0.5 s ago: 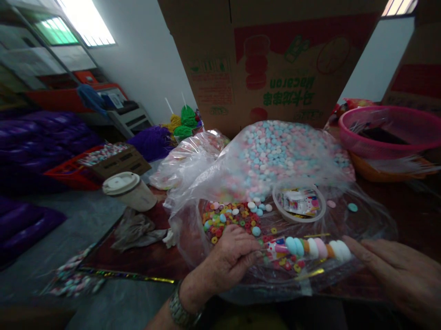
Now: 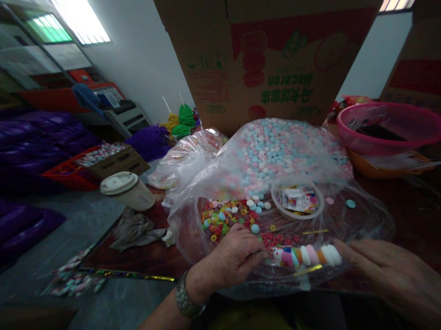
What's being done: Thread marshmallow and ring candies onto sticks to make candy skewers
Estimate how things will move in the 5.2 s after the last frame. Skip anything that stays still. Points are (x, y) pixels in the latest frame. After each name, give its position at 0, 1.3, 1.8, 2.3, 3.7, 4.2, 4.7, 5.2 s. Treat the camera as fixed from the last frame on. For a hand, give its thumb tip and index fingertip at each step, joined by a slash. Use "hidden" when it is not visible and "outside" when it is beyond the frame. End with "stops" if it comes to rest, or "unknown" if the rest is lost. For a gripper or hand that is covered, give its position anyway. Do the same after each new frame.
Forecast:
marshmallow and ring candy skewer: (308, 256) (244, 254) (254, 262) (248, 264) hidden hidden (253, 284) (236, 259)
clear printed candy wrapper: (279, 255) (254, 254) (260, 264) (252, 263) hidden hidden hidden (236, 258)
left hand: (266, 256)/(263, 263) (250, 281)/(251, 245) (265, 306)/(258, 267) (264, 272)/(260, 275) unknown
right hand: (375, 264)/(337, 249) (301, 258)/(304, 274) (284, 264)/(292, 274) (275, 249)/(267, 240) unknown

